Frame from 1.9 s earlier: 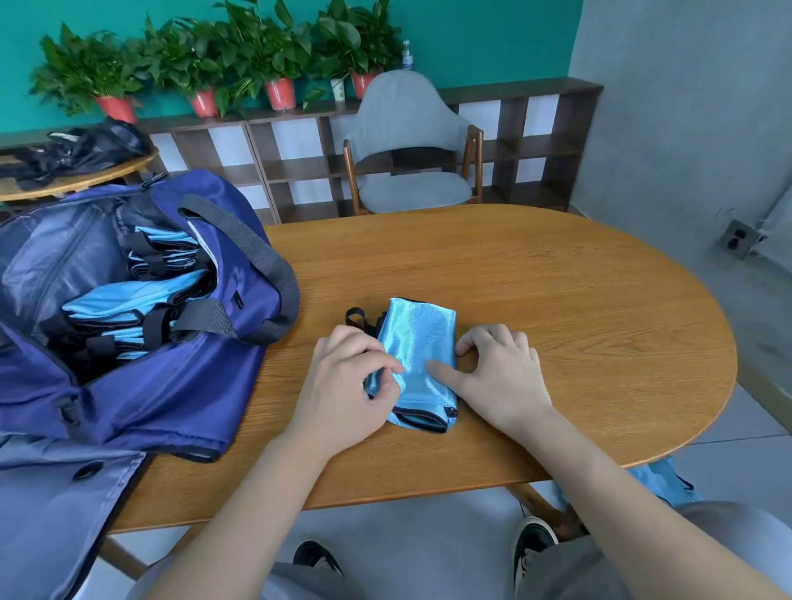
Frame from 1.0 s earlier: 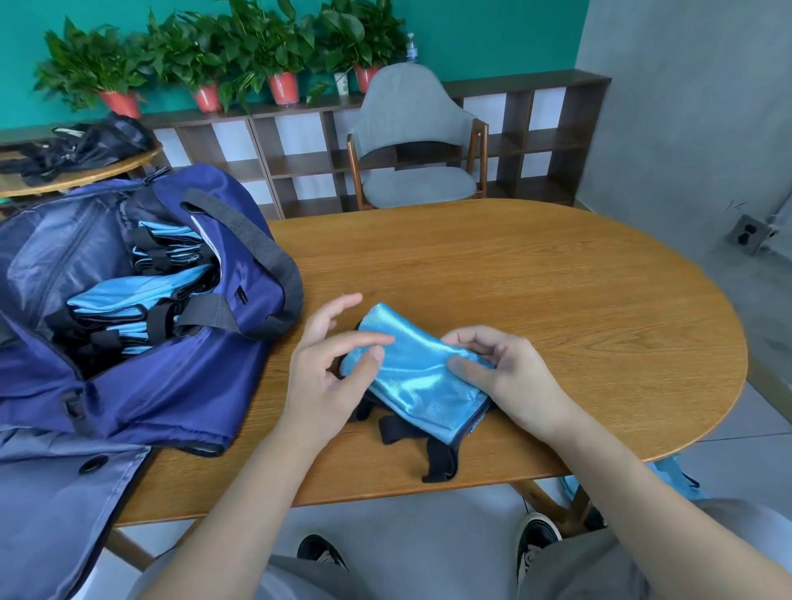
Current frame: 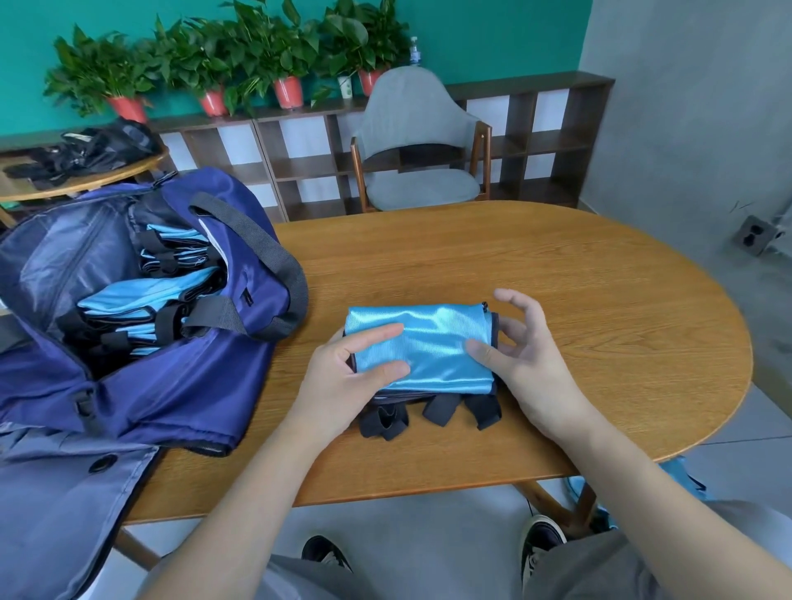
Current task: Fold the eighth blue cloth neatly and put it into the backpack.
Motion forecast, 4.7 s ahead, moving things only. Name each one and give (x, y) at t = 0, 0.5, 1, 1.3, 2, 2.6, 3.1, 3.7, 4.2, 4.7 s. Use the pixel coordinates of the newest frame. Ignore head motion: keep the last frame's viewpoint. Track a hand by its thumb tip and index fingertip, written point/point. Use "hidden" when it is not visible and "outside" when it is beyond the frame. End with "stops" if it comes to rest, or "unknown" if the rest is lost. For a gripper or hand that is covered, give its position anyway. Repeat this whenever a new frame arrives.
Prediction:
light blue vest with black trim: (422, 353) (421, 350) (427, 347) (408, 349) (89, 226) (169, 283) (162, 282) (134, 280) (105, 277) hidden
purple backpack: (140, 335) (140, 335) (140, 335) (140, 335) (140, 335) (140, 335) (140, 335) (36, 260) (95, 349) (72, 360)
left hand: (407, 364)/(402, 326) (411, 368)/(404, 319) (404, 373)/(418, 336) (365, 372)/(390, 346) (19, 236)/(53, 216) (124, 296)/(157, 292) (115, 285)/(126, 274) outside (66, 275)/(9, 224) (163, 251)/(125, 189)
right hand: (470, 344)/(492, 296) (461, 351)/(455, 337) (458, 361)/(454, 328) (434, 363)/(430, 324) (127, 238)/(142, 211) (183, 284)/(219, 261) (183, 285)/(228, 266) (114, 113)/(186, 108) (126, 270)/(177, 227) (232, 255)/(269, 209)

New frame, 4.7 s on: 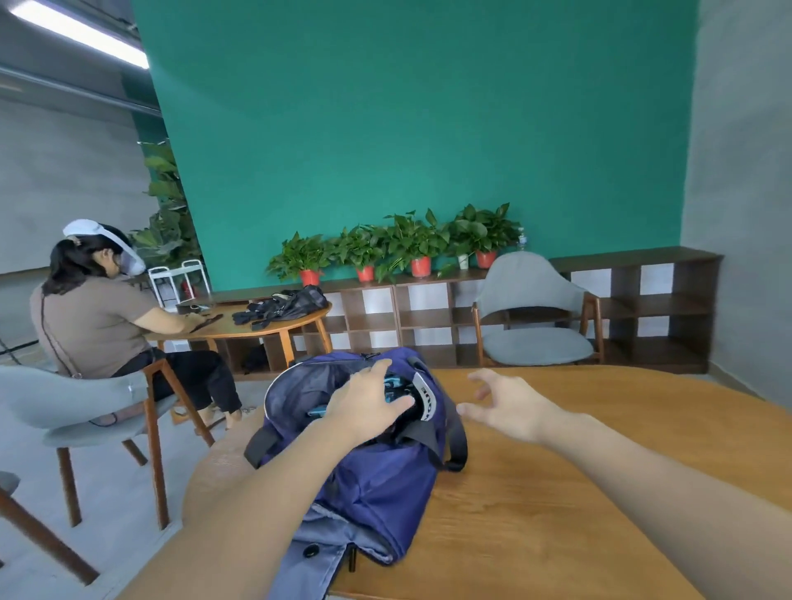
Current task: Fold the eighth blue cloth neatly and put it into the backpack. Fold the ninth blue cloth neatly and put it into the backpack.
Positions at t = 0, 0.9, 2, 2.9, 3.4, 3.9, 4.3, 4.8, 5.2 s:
purple backpack: (353, 458) (324, 456) stops
left hand: (409, 395)/(388, 357) outside outside outside outside outside outside outside outside
right hand: (456, 404)/(469, 374) outside outside outside outside outside outside outside outside

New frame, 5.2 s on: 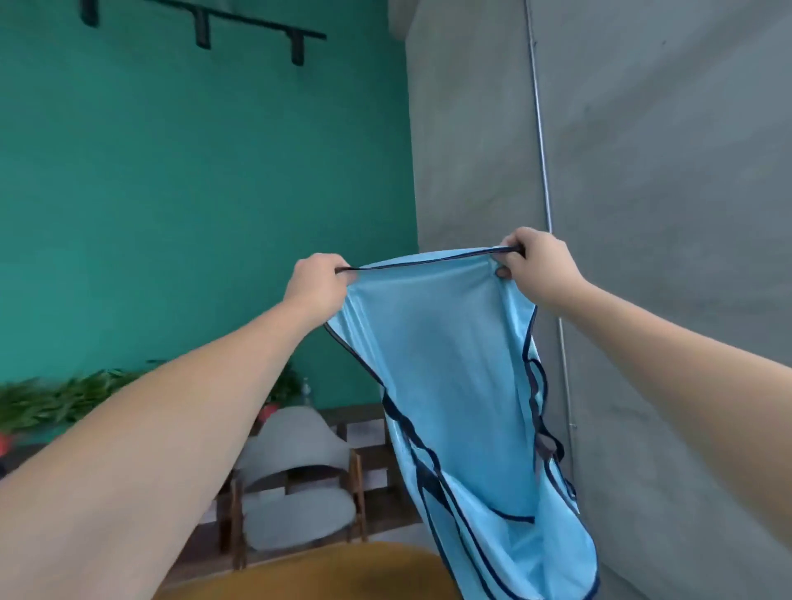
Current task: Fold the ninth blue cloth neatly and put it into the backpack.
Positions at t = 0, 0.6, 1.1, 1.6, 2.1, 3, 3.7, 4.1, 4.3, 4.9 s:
light blue vest with black trim: (464, 421) (256, 432) (242, 506) outside outside outside outside outside stops
left hand: (349, 273)/(353, 279) (131, 247)/(142, 251) (145, 335)/(150, 338) outside outside outside outside outside outside outside
right hand: (509, 256)/(501, 258) (363, 257)/(365, 265) (334, 336)/(333, 342) outside outside outside outside outside outside outside

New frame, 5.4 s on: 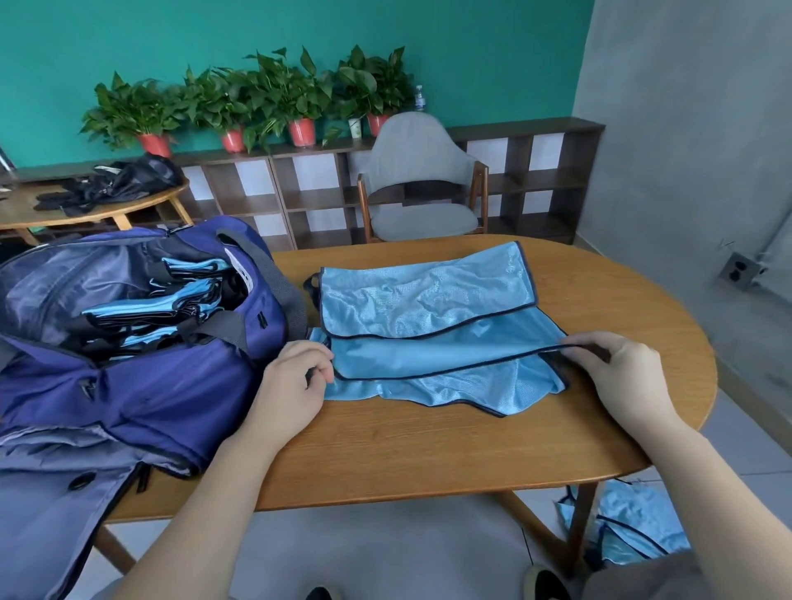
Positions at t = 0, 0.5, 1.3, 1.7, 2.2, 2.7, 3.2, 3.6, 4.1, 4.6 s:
left hand: (311, 376)/(330, 382) (363, 373)/(361, 379) (400, 346)/(389, 326) (365, 327)/(375, 312) (342, 364)/(361, 363) (335, 376)/(355, 381) (381, 390)/(371, 366) (362, 381)/(369, 367) (364, 369)/(373, 356) (363, 369)/(372, 353)
right hand: (569, 348)/(563, 342) (573, 357)/(547, 349) (479, 319)/(471, 312) (494, 306)/(494, 304) (504, 364)/(494, 356) (483, 387)/(473, 373) (480, 378)/(470, 367) (471, 381)/(458, 373) (385, 382)/(379, 371) (383, 370)/(387, 371)

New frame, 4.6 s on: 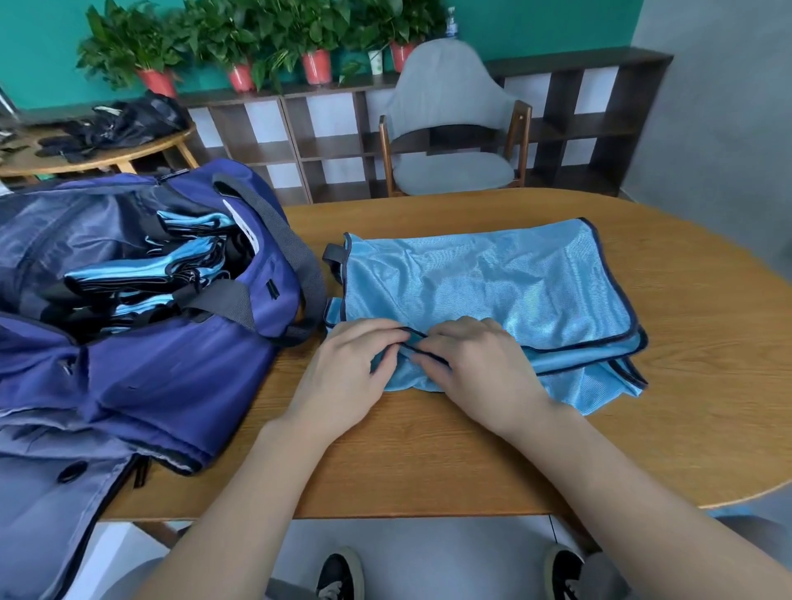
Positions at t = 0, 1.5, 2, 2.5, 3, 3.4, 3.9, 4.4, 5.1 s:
light blue vest with black trim: (480, 307) (477, 311) (477, 317) (471, 318) (469, 317) (477, 322) (519, 311) hidden hidden
left hand: (391, 350)/(403, 332) (343, 337)/(352, 324) (342, 340)/(350, 327) (325, 337)/(334, 326) (335, 340)/(341, 330) (344, 337)/(357, 328) (261, 73)/(267, 56) unknown
right hand: (417, 354)/(420, 354) (482, 360)/(480, 354) (529, 358)/(525, 336) (576, 365)/(567, 349) (583, 358)/(577, 347) (617, 320)/(604, 309) outside unknown

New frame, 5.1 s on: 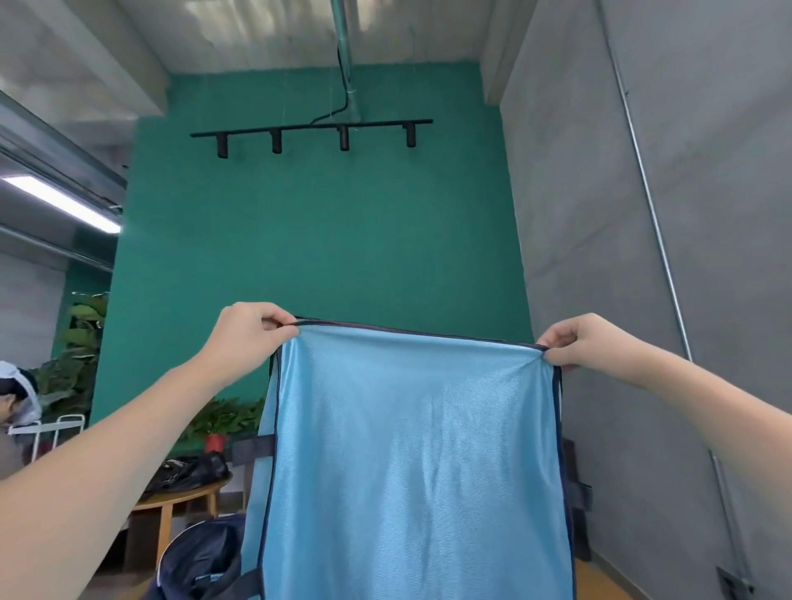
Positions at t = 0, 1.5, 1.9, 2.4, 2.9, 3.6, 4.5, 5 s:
light blue vest with black trim: (417, 476) (439, 452) (425, 386) (436, 494) outside outside outside outside
left hand: (297, 332)/(297, 329) (358, 378)/(357, 375) (367, 308)/(362, 307) (359, 496)/(356, 494) (368, 567)/(370, 574) outside (378, 572)/(375, 566) (380, 571)/(381, 559)
right hand: (552, 360)/(540, 359) (498, 377)/(504, 376) (486, 308)/(491, 309) (527, 486)/(534, 490) (537, 562)/(546, 566) outside (404, 580)/(410, 576) (413, 573)/(409, 566)

